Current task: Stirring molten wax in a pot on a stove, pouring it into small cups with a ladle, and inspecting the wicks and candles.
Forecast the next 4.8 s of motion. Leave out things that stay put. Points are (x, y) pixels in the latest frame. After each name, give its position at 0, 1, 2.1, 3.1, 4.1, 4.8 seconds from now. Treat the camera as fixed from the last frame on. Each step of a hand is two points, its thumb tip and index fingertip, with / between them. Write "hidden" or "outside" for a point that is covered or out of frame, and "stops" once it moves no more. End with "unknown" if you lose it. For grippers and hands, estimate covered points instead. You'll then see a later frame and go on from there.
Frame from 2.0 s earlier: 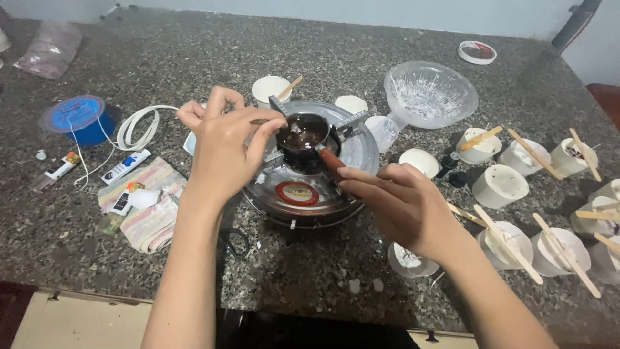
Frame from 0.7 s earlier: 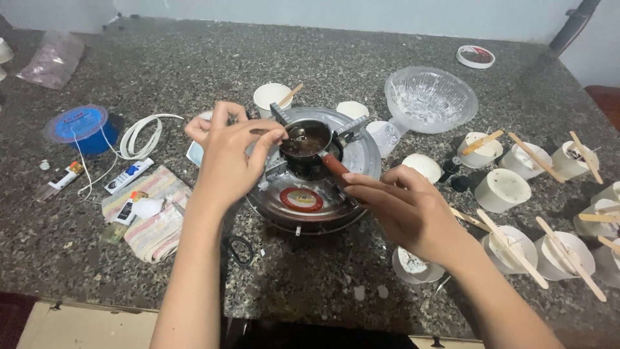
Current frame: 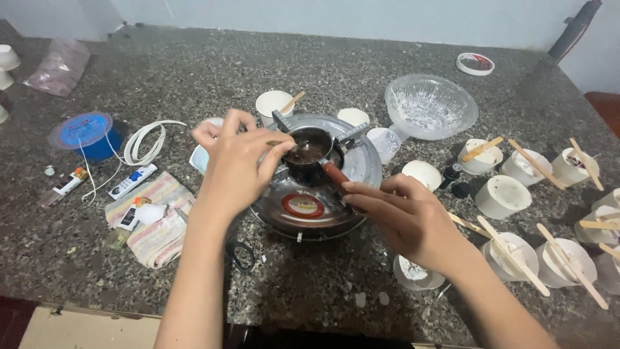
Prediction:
metal spoon: (290, 145) (299, 149) (282, 137) (280, 129) (288, 132) (285, 145)
left hand: (290, 147)/(294, 144) (299, 137)/(306, 162) (262, 117)/(280, 128) (266, 121)/(276, 136) (282, 135)/(287, 139) (261, 118)/(283, 147)
right hand: (366, 211)/(354, 196) (364, 215)/(353, 199) (352, 220)/(350, 195) (358, 217)/(354, 196) stops

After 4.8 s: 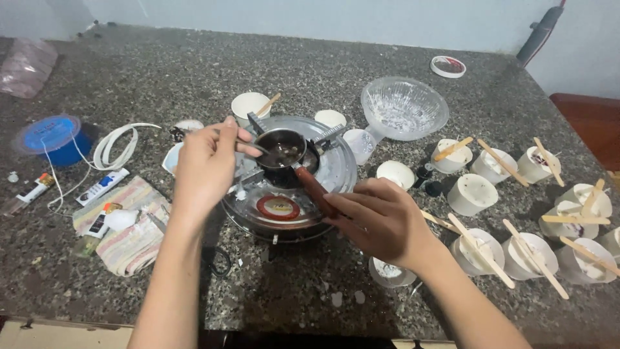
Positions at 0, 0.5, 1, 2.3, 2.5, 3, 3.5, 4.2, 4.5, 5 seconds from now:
metal spoon: (258, 147) (244, 135) (257, 140) (254, 140) (242, 128) (254, 147) (258, 151) (268, 152) stops
left hand: (232, 121)/(255, 149) (217, 109)/(241, 134) (221, 121)/(249, 134) (212, 118)/(238, 130) (202, 106)/(229, 118) (242, 125)/(259, 144) (240, 126)/(260, 148) (254, 130)/(267, 151) stops

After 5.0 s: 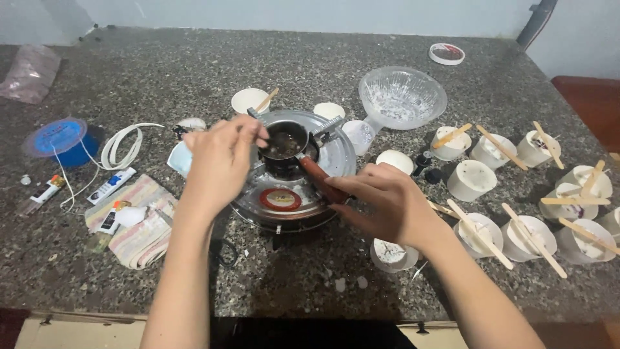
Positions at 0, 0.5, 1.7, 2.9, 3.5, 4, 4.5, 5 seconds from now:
metal spoon: (265, 143) (259, 139) (249, 144) stops
white paper cup: (328, 111) (328, 111) (328, 111) (294, 22) (274, 237) (310, 288) (349, 261) (356, 258)
left hand: (253, 122)/(265, 142) (246, 118)/(259, 142) (249, 69)/(251, 79) (311, 40)/(287, 40) (309, 270)/(278, 227) (318, 315)/(341, 271) (363, 281)/(362, 240) (368, 272)/(367, 227)
right hand: (338, 205)/(328, 182) (339, 205)/(329, 180) (334, 210)/(336, 162) (370, 240)/(368, 191) (374, 285)/(359, 216) (382, 243)/(373, 191) (416, 214)/(410, 187) (409, 221)/(406, 218)

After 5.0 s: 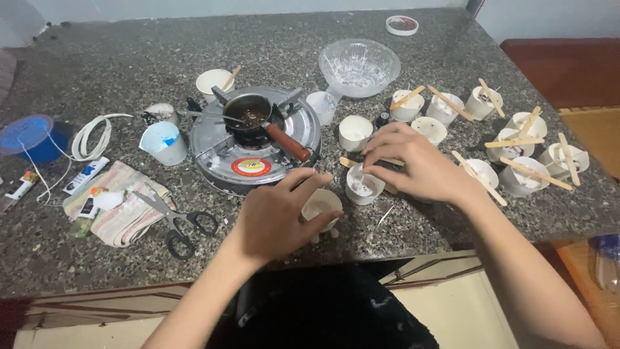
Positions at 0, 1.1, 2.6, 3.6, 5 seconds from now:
small metal pot with wooden handle: (248, 115) (248, 115) (246, 114) (298, 87) (346, 159)
metal spoon: (215, 115) (215, 115) (215, 115) (255, 78) (327, 155)
white paper cup: (322, 207) (151, 147) hidden (123, 139) (123, 139)
small cup with wick: (364, 184) (362, 187) (335, 204) stops
left hand: (333, 217)/(329, 179) (163, 156)/(138, 118) (154, 90)/(144, 79) (224, 53)/(253, 75) (321, 147)/(329, 153)
right hand: (367, 172)/(365, 170) (360, 208)/(353, 165) (271, 155)/(301, 153) (350, 125)/(356, 137) (398, 195)/(400, 198)

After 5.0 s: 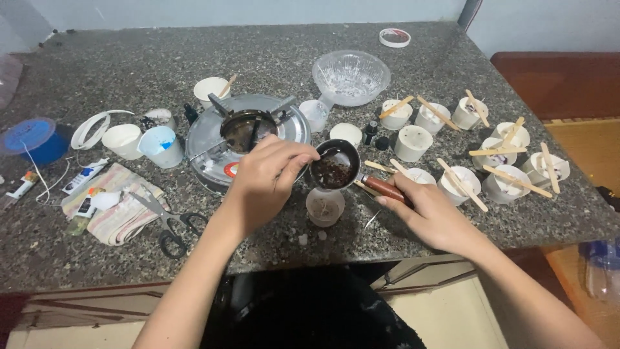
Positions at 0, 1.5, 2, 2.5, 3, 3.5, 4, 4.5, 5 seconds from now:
metal spoon: (314, 160) (316, 180) (309, 185) (306, 193) (297, 186) (298, 185) (301, 196) (300, 182) (294, 206)
left hand: (309, 152)/(317, 158) (305, 177)/(314, 177) (297, 187)/(305, 185) (283, 202)/(296, 199) (275, 197)/(289, 194) (271, 197)/(285, 193) (277, 201)/(287, 201) (275, 193)/(287, 190) (270, 213)/(279, 212)
right hand: (384, 200)/(387, 203) (387, 203)/(388, 192) (389, 202)/(387, 194) (387, 200)/(384, 189) (388, 199)/(383, 188) (392, 200)/(384, 190) (387, 198)/(381, 185) (387, 194)/(382, 181) (386, 196)/(383, 180)

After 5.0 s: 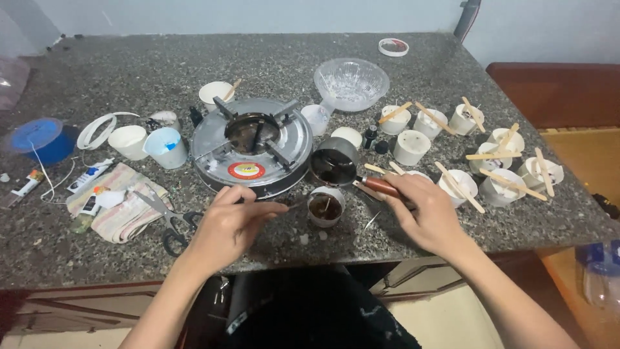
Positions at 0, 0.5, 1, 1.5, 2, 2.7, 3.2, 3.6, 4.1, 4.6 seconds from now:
small metal pot with wooden handle: (334, 162) (334, 163) (331, 165) (303, 103) (246, 123) (255, 125) stops
metal spoon: (295, 205) (297, 198) (294, 189) (232, 93) (203, 107) (227, 121) (232, 131) stops
left hand: (272, 211)/(280, 210) (270, 205)/(282, 202) (265, 203)/(277, 200) (195, 92)/(220, 95) (178, 99)/(196, 106) (220, 117)/(219, 115) (223, 122)/(201, 103) (230, 124)/(191, 96) (225, 109)/(187, 75) (238, 110)/(204, 76)
right hand: (384, 196)/(382, 181) (382, 193)/(380, 179) (382, 197)/(377, 182) (344, 136)/(345, 139) (283, 139)/(299, 145) (340, 207)/(338, 166) (321, 232)/(314, 176) (320, 235)/(314, 176) (366, 189)/(364, 186) (368, 185)/(366, 188)

